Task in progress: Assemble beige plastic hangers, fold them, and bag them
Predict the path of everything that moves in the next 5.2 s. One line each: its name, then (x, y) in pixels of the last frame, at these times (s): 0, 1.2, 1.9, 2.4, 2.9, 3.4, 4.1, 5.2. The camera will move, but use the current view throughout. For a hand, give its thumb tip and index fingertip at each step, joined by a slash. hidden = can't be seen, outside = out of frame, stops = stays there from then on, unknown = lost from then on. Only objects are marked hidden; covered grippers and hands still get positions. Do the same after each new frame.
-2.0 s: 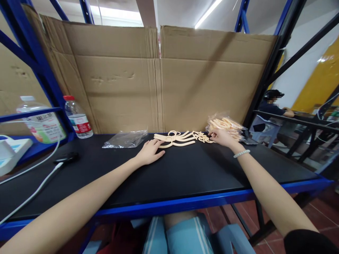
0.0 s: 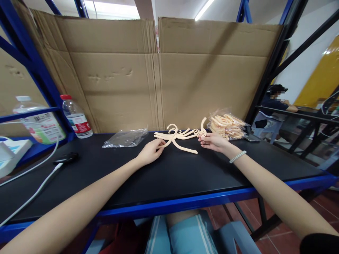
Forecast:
beige plastic hanger body: (173, 140) (172, 140) (174, 142) (173, 142) (173, 142) (173, 137) (173, 150) (172, 149)
beige hanger extension arm: (203, 126) (206, 136) (207, 135) (206, 135) (207, 133) (208, 131) (205, 142) (208, 148)
right hand: (200, 140)/(199, 137) (196, 144)/(199, 144) (197, 144)/(201, 142) (196, 145)/(202, 143) (195, 140)/(196, 142) (195, 139)/(199, 139) (206, 129)/(206, 129) (208, 137)/(209, 136)

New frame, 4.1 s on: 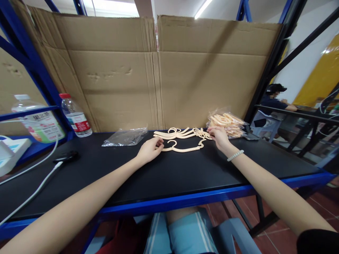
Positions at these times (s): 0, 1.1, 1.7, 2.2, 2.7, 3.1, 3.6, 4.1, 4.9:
beige plastic hanger body: (173, 136) (173, 136) (173, 136) (173, 136) (173, 136) (172, 138) (171, 138) (170, 131) (169, 127)
beige hanger extension arm: hidden hidden (209, 138) (210, 140) (216, 144) (214, 143) (214, 144) (215, 137) (206, 127)
left hand: (163, 146)/(163, 144) (163, 147)/(163, 147) (165, 147)/(162, 147) (164, 146)/(162, 145) (160, 142)/(160, 136) (158, 142)/(157, 138) (157, 143)/(157, 139) (155, 137)/(154, 134) (157, 137)/(157, 135)
right hand: (205, 128)/(205, 128) (207, 135)/(208, 135) (209, 139)/(211, 137) (208, 140)/(211, 139) (206, 138)/(207, 136) (207, 137)/(207, 136) (208, 139)/(210, 139) (207, 135)/(208, 134) (205, 124)/(202, 127)

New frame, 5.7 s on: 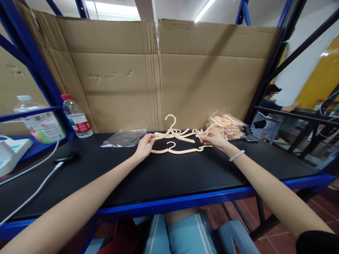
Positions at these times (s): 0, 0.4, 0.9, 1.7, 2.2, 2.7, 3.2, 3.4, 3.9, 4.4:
beige plastic hanger body: (171, 130) (172, 132) (173, 132) (173, 133) (172, 131) (174, 152) (171, 151) (173, 145) (170, 138) (170, 136)
left hand: (157, 138)/(157, 135) (159, 139)/(159, 136) (159, 138)/(159, 137) (160, 138)/(160, 139) (160, 138)/(160, 138) (163, 142)/(162, 140) (159, 145)/(158, 143) (157, 144)/(155, 142) (157, 145)/(155, 142) unknown

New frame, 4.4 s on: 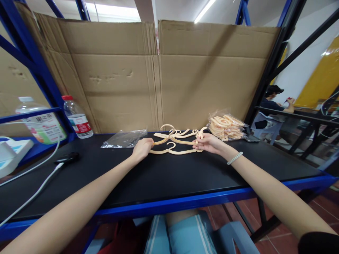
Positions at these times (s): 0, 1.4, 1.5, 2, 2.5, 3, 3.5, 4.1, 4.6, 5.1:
beige plastic hanger body: (170, 137) (170, 147) (167, 149) (168, 150) (171, 158) (171, 153) stops
beige hanger extension arm: (203, 131) (210, 136) (206, 144) (207, 148) (208, 152) stops
right hand: (195, 141)/(199, 139) (209, 126)/(207, 128) (212, 126)/(211, 128) (190, 151)/(189, 149) (193, 150)/(195, 150) (193, 155)/(191, 153) (197, 141)/(197, 143) (203, 135)/(204, 133) (202, 137)/(202, 135) (202, 131)/(203, 131)

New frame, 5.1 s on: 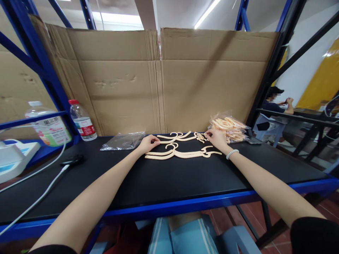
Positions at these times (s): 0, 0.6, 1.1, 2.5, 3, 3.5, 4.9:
beige plastic hanger body: (176, 134) (176, 127) (182, 126) (178, 135) stops
beige hanger extension arm: (207, 134) (207, 131) (211, 132) (210, 134) (210, 134) (216, 133) (209, 133)
right hand: (204, 134)/(205, 133) (207, 130)/(208, 133) (202, 136)/(205, 135) (202, 140)/(203, 138) (200, 141)/(203, 139) (204, 133)/(204, 135) (200, 139)/(204, 138)

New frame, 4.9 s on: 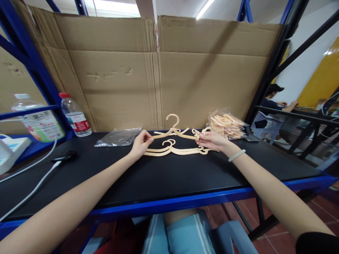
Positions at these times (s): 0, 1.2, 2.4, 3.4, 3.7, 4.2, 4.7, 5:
beige plastic hanger body: (173, 130) (172, 129) (174, 132) (176, 127) (171, 132) (168, 135) (166, 150) (167, 150)
beige hanger extension arm: (207, 130) (209, 127) (204, 131) (207, 126) (205, 127) (210, 131) (203, 144) (200, 144)
left hand: (154, 136)/(152, 138) (154, 136)/(153, 138) (155, 136)/(153, 138) (154, 140)/(155, 139) (161, 144)/(161, 143) (156, 142)/(155, 144) (160, 151)/(156, 151) (165, 155)/(160, 155)
right hand: (197, 136)/(201, 135) (198, 133)/(202, 132) (198, 139)/(202, 136) (197, 138)/(203, 134) (196, 136)/(200, 135) (213, 119)/(213, 126) unknown

